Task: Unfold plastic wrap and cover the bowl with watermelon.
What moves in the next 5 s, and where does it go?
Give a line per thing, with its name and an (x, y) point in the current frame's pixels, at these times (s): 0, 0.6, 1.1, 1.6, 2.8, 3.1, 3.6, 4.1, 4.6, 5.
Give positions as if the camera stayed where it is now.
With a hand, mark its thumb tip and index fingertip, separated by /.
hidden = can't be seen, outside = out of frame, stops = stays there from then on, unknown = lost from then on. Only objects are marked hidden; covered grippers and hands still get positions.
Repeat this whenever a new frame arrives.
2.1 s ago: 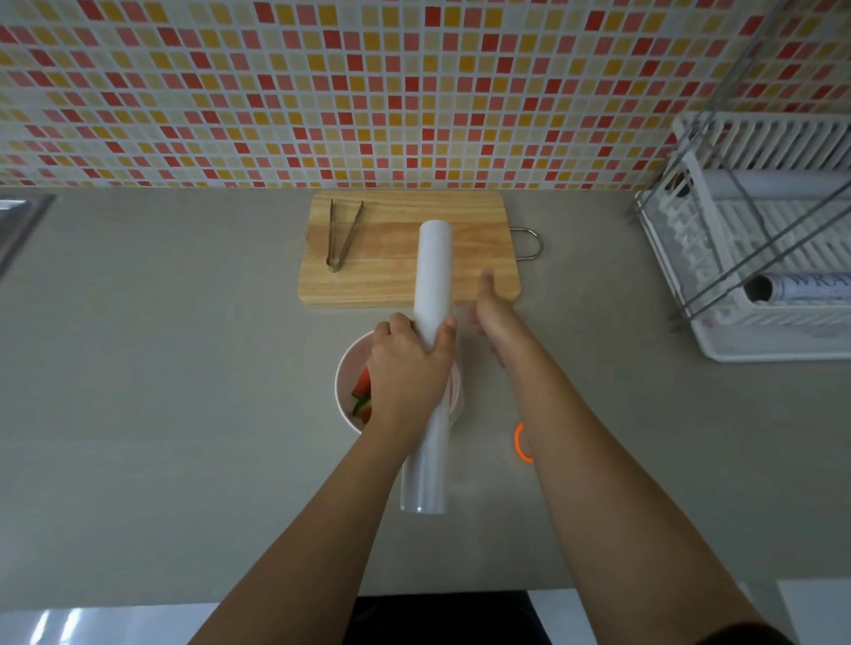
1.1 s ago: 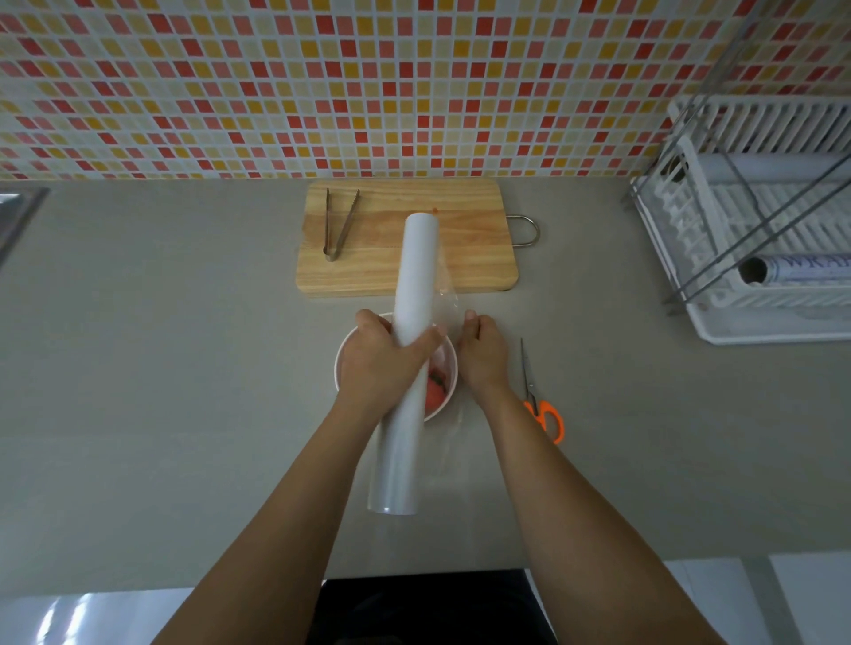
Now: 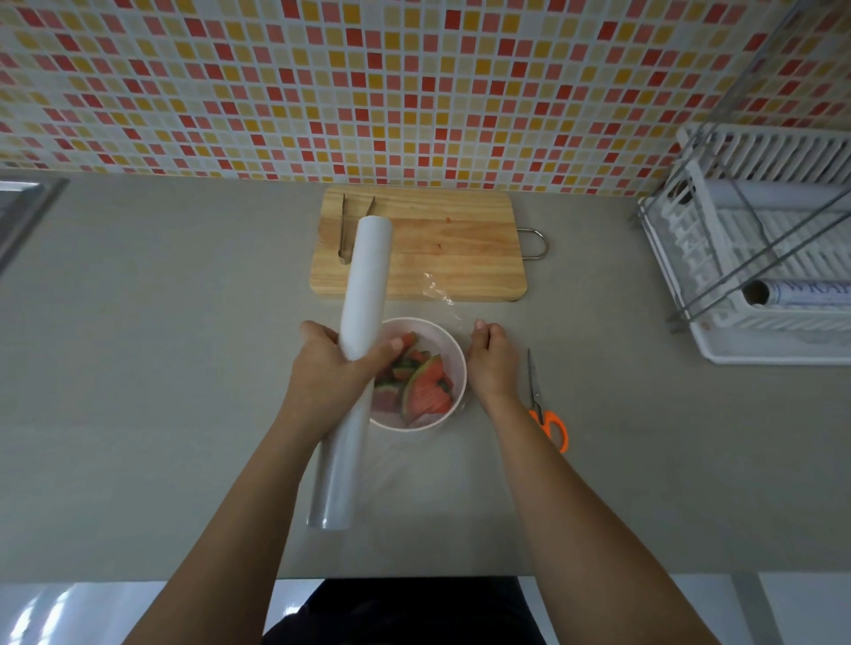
white plastic wrap roll: (354, 362) (321, 364) (324, 375) (327, 374) (337, 353) (333, 356) stops
white bowl of watermelon: (408, 374) (408, 374) (408, 374) (408, 374) (420, 349) stops
left hand: (385, 337)/(342, 341) (346, 337)/(313, 347) (330, 342)/(321, 339) (335, 342)/(325, 337) (345, 333)/(333, 343) (357, 368)/(329, 360) (342, 409)/(332, 394) (323, 428)/(326, 420) (327, 424)/(329, 420) (327, 424)/(329, 427)
right hand: (484, 321)/(475, 340) (488, 321)/(480, 342) (479, 330)/(469, 355) (478, 330)/(453, 315) (477, 326)/(455, 338) (479, 325)/(458, 340) (479, 324)/(458, 331) (479, 321)/(459, 332) (495, 317)/(486, 330) (540, 418)/(562, 405)

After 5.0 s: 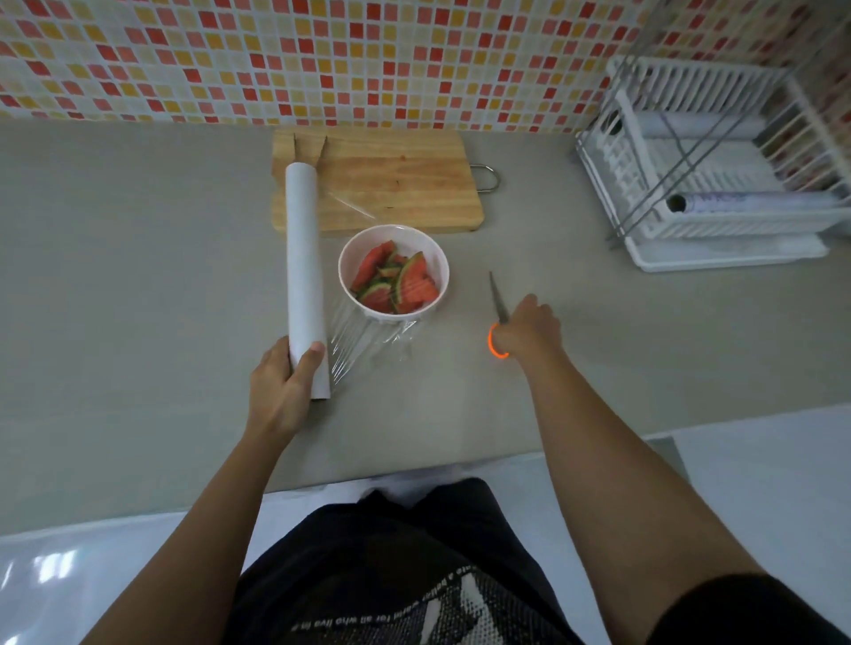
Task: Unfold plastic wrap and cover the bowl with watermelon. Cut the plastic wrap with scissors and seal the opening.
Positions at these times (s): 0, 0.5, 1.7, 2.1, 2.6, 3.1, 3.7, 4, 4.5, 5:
white plastic wrap roll: (306, 277) (307, 279) (305, 288) (301, 284) (299, 276) (297, 271) (297, 275) (306, 274) (301, 259) (298, 263)
orange-handled scissors: (504, 323) (452, 258) (356, 476) (336, 452) (332, 419) (329, 365) (333, 328) (332, 324) (322, 318) (319, 332)
left hand: (313, 344)/(313, 353) (315, 345)/(315, 354) (298, 333)/(309, 354) (297, 331)/(302, 362) (295, 330)/(304, 359) (297, 336)/(309, 359) (266, 304)/(310, 317) (301, 264)/(301, 276) (301, 259)/(295, 257) (295, 257)/(292, 257)
right hand: (506, 328)/(523, 316) (452, 277)/(446, 253) (339, 486)/(344, 478) (316, 459)/(322, 463) (319, 431)/(322, 428) (317, 373)/(323, 379) (325, 339)/(324, 340) (321, 335)/(321, 339) (315, 330)/(314, 322) (300, 340)/(308, 347)

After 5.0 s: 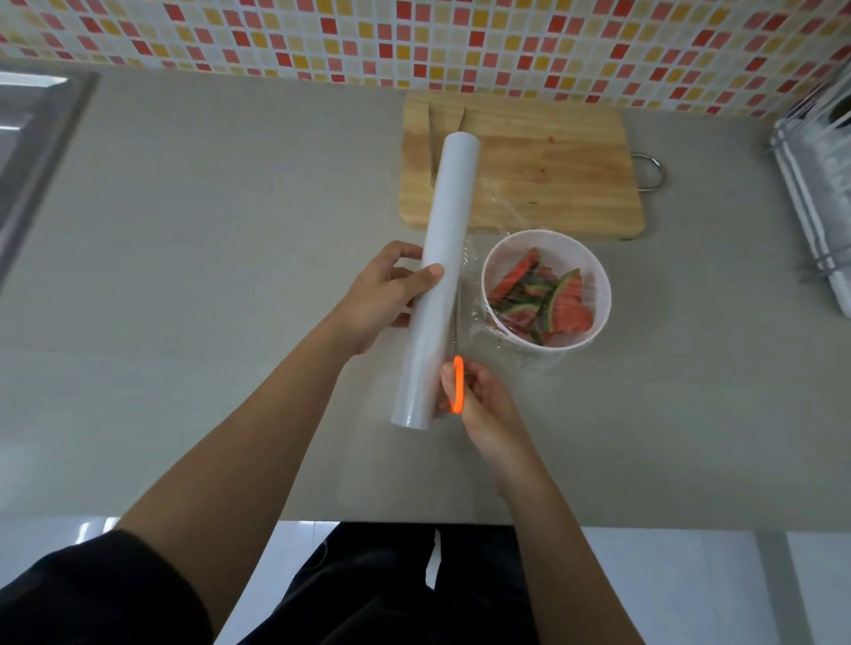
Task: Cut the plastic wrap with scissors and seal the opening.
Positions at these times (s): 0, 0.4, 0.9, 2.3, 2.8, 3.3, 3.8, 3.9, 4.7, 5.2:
white plastic wrap roll: (439, 271) (433, 276) (417, 294) (305, 295) (306, 304) stops
white bowl of watermelon: (545, 290) (545, 290) (545, 290) (545, 290) (545, 290) (545, 290) (532, 318) stops
orange-handled scissors: (457, 358) (457, 316) (448, 283) (379, 312) (378, 323) (390, 319) stops
left hand: (439, 266)/(430, 261) (434, 267)/(427, 260) (418, 288)/(424, 282) (309, 276)/(293, 270) (299, 284)/(286, 304) (391, 251)/(399, 273) (463, 236)/(510, 268) (472, 237)/(516, 270) (439, 273)/(447, 290) (458, 262)/(465, 294)
right hand: (437, 364)/(436, 366) (439, 320)/(432, 332) (430, 284)/(416, 301) (373, 318)/(391, 326) (374, 327)/(388, 313) (641, 223)/(629, 240) (634, 257)/(573, 313) (620, 229)/(570, 291) (558, 236)/(552, 256) (564, 235)/(555, 266)

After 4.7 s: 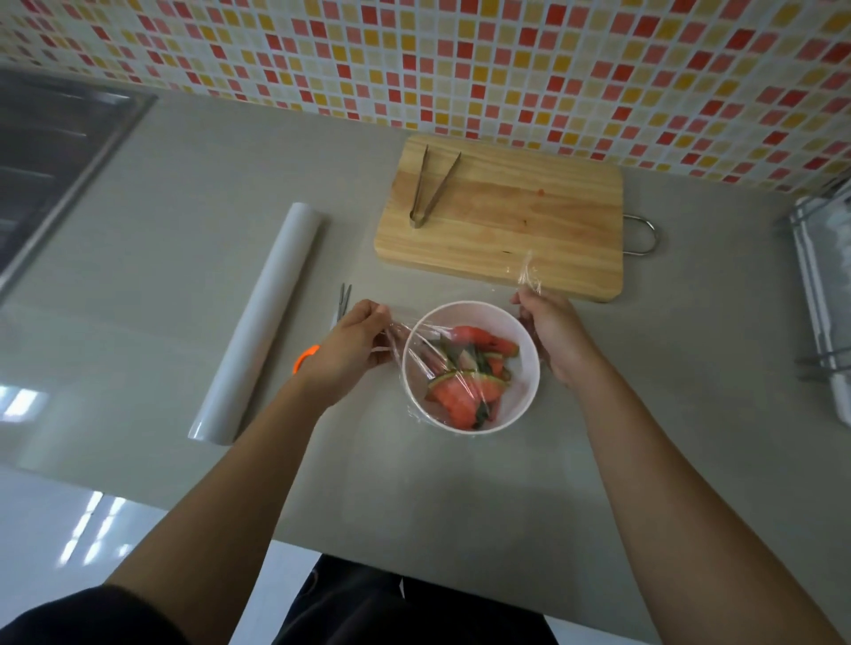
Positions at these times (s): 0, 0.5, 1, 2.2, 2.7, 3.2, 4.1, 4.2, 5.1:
left hand: (389, 308)/(389, 326) (404, 300)/(404, 333) (398, 289)/(414, 322) (416, 288)/(411, 319) (425, 315)/(425, 300) (413, 333)/(445, 314) (412, 334)/(443, 315) (412, 334)/(444, 316) (393, 323)/(430, 312)
right hand: (519, 289)/(508, 307) (522, 288)/(510, 318) (534, 288)/(522, 319) (538, 287)/(513, 304) (539, 327)/(540, 292) (549, 325)/(531, 321) (561, 301)/(488, 315) (555, 301)/(488, 332) (566, 311)/(500, 308)

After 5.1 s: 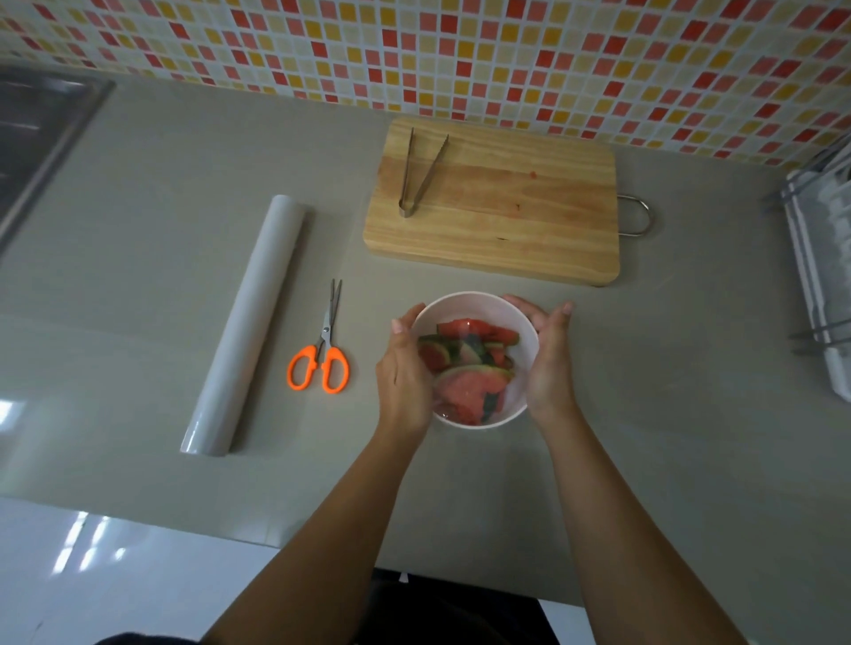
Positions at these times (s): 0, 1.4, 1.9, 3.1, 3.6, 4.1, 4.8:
left hand: (390, 320)/(426, 305) (374, 332)/(412, 331) (368, 317)/(397, 307) (447, 275)/(455, 315) (468, 285)/(460, 296) (470, 272)/(459, 288) (467, 265)/(468, 282)
right hand: (567, 299)/(498, 298) (554, 316)/(498, 347) (583, 311)/(555, 304) (492, 294)/(493, 315) (511, 262)/(509, 261) (503, 276)/(498, 297) (499, 286)/(509, 281)

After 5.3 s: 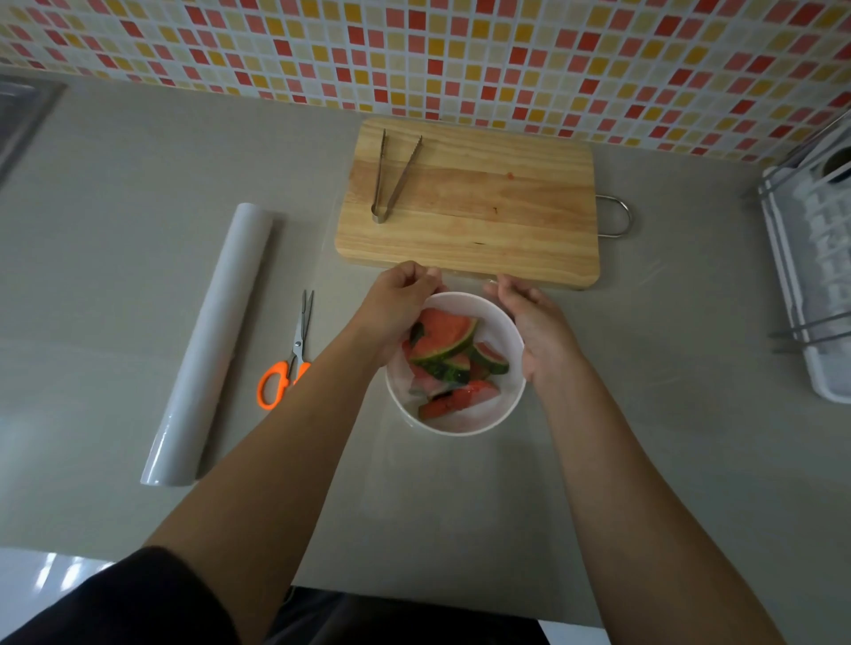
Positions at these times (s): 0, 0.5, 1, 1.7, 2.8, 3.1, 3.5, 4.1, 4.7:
white bowl of watermelon: (455, 363) (455, 363) (455, 363) (456, 363) (454, 366) (455, 368) (457, 369) (444, 348) (453, 340)
left hand: (437, 269)/(437, 289) (422, 297)/(442, 284) (370, 257)/(399, 257) (406, 266)/(458, 310) (370, 319)/(411, 351) (379, 315)/(414, 347) (358, 356)/(398, 336) (315, 305)/(340, 291) (339, 337)/(383, 335)
right hand: (491, 282)/(492, 283) (504, 316)/(487, 283) (572, 270)/(544, 257) (538, 280)/(460, 307) (486, 256)/(465, 323) (493, 264)/(480, 342) (561, 292)/(491, 294) (559, 331)/(489, 318) (560, 329)/(505, 328)

